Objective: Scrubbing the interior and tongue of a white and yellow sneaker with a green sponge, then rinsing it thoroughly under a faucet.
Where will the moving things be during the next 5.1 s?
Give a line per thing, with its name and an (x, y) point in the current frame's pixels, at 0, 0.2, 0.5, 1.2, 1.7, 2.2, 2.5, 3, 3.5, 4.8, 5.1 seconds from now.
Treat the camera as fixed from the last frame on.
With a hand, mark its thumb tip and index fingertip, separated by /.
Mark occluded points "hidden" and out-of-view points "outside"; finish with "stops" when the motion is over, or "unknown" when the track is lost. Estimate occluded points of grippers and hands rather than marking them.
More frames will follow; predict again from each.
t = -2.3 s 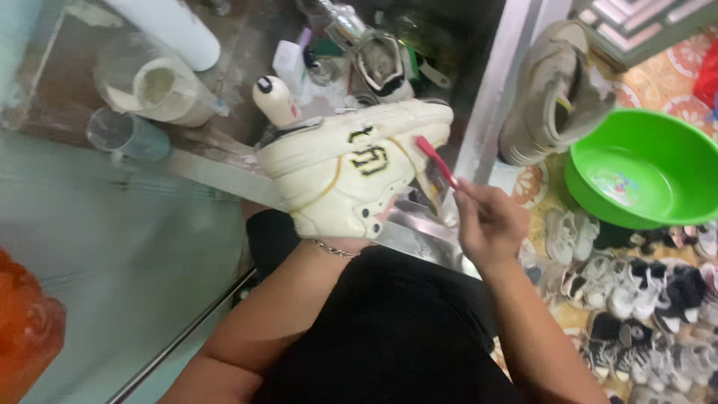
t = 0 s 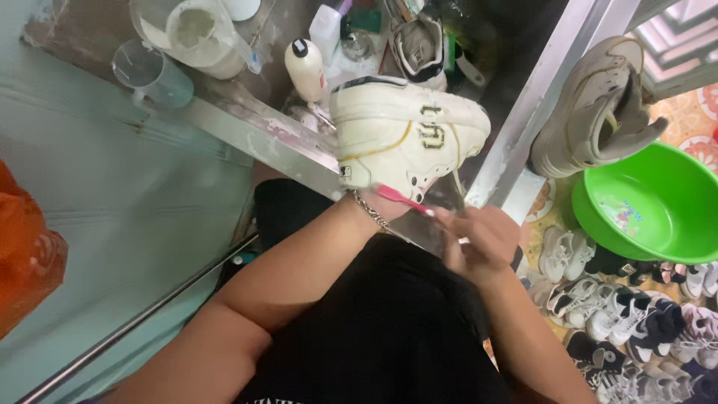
white and yellow sneaker: hidden hidden hidden (425, 161) (321, 118) (325, 97) (333, 98) (352, 96) (371, 93) (397, 137) (400, 139)
red toothbrush: (405, 201) (417, 183) (525, 139) (458, 120) (426, 111) hidden hidden hidden hidden (349, 82) (349, 82)
black scrub brush: hidden hidden hidden hidden hidden hidden hidden hidden (455, 145) (410, 197) (422, 196)
right hand: (442, 216)/(437, 222) (444, 207)/(440, 210) (523, 176)/(511, 172) (437, 179)/(413, 180) (405, 131)/(407, 143) (420, 139)/(415, 161) (424, 136)/(443, 130) (387, 144)/(398, 147) (472, 168)/(466, 141) (413, 191)/(410, 181) (415, 193)/(417, 189)

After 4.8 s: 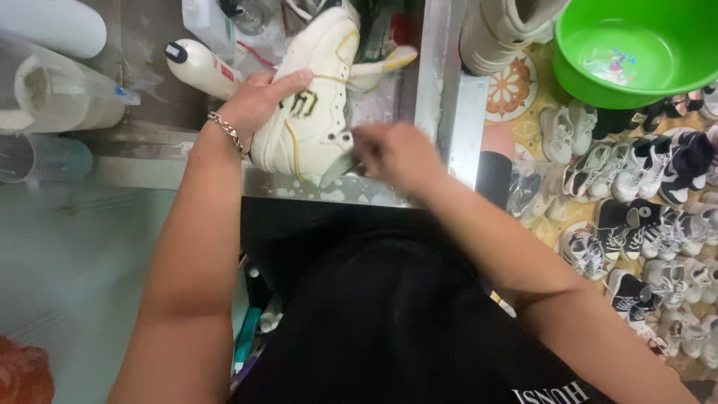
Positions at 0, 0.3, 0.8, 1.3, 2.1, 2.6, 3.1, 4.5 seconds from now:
white and yellow sneaker: (312, 99) (316, 99) (320, 104) (318, 108) (317, 100) (323, 99) (317, 89) (336, 97)
black scrub brush: (357, 155) (370, 148) (384, 152) (379, 159) (374, 139) (369, 155) (376, 169) (376, 175)
left hand: (312, 78)/(313, 91) (309, 70)/(314, 90) (249, 41)/(313, 91) (271, 63)/(312, 85) (315, 101)/(309, 94) (323, 102)/(318, 91) (314, 103)/(288, 70) (329, 109)/(323, 93)
right hand: (356, 148)/(350, 138) (361, 149)/(363, 143) (375, 156)/(387, 154) (372, 165)/(384, 165) (381, 152)/(384, 147) (363, 162)/(361, 155) (372, 177)/(375, 188) (392, 185)/(381, 173)

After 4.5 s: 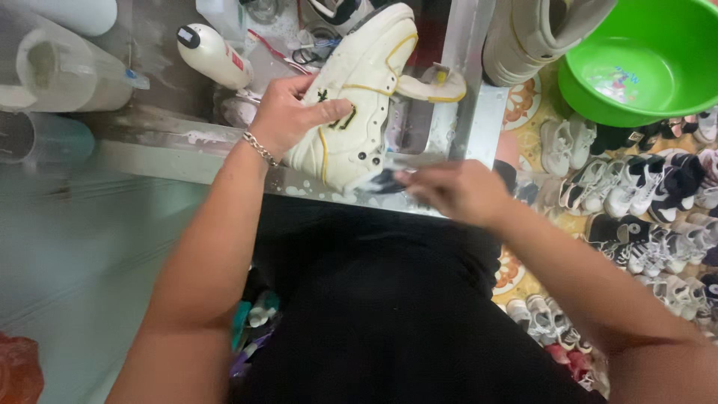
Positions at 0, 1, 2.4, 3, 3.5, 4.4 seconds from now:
black scrub brush: (390, 181) (375, 196) (373, 198) (380, 192) (372, 191) (380, 187)
left hand: (350, 111)/(343, 93) (356, 110)/(337, 77) (352, 100)/(336, 72) (358, 111)/(341, 78) (353, 100)/(328, 67) (361, 98)/(332, 68)
right hand: (406, 191)/(395, 178) (380, 175)/(384, 187) (383, 199)/(377, 197) (386, 201)/(383, 194) (380, 184)/(374, 192) (388, 194)/(384, 195)

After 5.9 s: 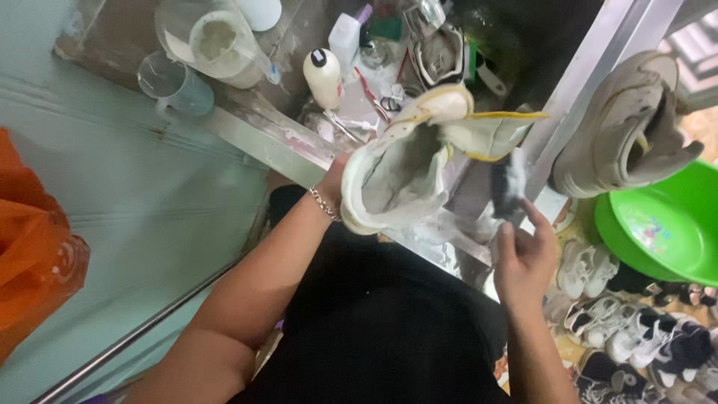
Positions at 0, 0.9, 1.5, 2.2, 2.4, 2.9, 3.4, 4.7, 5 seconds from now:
white and yellow sneaker: (409, 163) (395, 178) (386, 187) (387, 202) (380, 196) (395, 200) (397, 207) (296, 189) (271, 176)
black scrub brush: (509, 193) (527, 123) (483, 96) (406, 143) (428, 142) (371, 124) (333, 134) (441, 110) (442, 150)
left hand: (371, 149)/(395, 166) (285, 165)/(341, 144) (353, 207)/(340, 196) (373, 119)/(375, 109) (346, 128)/(374, 115) (355, 96)/(384, 122) (383, 121)/(385, 130) (245, 129)/(252, 127) (215, 115)/(234, 115)
right hand: (507, 231)/(523, 210) (465, 185)/(493, 155) (423, 146)/(444, 130) (437, 169)/(442, 151) (454, 149)/(486, 111) (463, 20)/(431, 57) (346, 61)/(347, 85) (455, 78)/(450, 86) (459, 127)/(459, 127)

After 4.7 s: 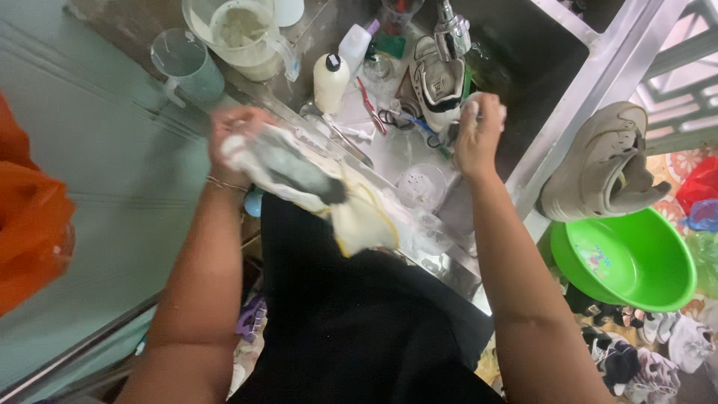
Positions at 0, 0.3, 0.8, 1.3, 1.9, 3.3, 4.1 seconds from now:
white and yellow sneaker: (309, 185) (286, 169) (281, 157) (290, 165) (293, 159) (292, 165) (316, 161)
red toothbrush: (370, 107) (370, 107) (370, 107) (369, 102) outside (244, 97) outside
black scrub brush: (460, 126) (443, 164) hidden hidden hidden hidden (433, 181)
left hand: (267, 117)/(271, 117) (240, 99)/(255, 102) (182, 125)/(216, 105) (282, 155)/(212, 128) (285, 162)/(238, 151) (249, 151)/(247, 141) (270, 228)/(273, 226)
right hand: (474, 98)/(466, 104) (460, 144)/(459, 145) (366, 118)/(373, 116) (379, 120)/(387, 100) (299, 19)/(299, 14) (287, 75)/(289, 72) outside

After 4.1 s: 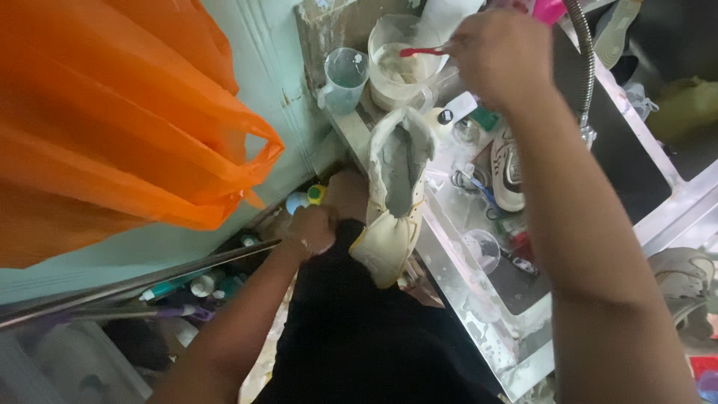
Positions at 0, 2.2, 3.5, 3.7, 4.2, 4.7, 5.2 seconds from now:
red toothbrush: (429, 50) (442, 89) (413, 67) (429, 43) (448, 110) (436, 133) (443, 140)
left hand: (330, 235)/(333, 234) (379, 173)/(376, 170) (388, 187)/(371, 167) (392, 187)/(369, 171) stops
right hand: (458, 48)/(461, 56) (480, 71)/(474, 72) (440, 53)/(443, 61) (456, 38)/(462, 59) (483, 101)/(492, 104) (470, 127)/(494, 141) (477, 132)/(497, 147)

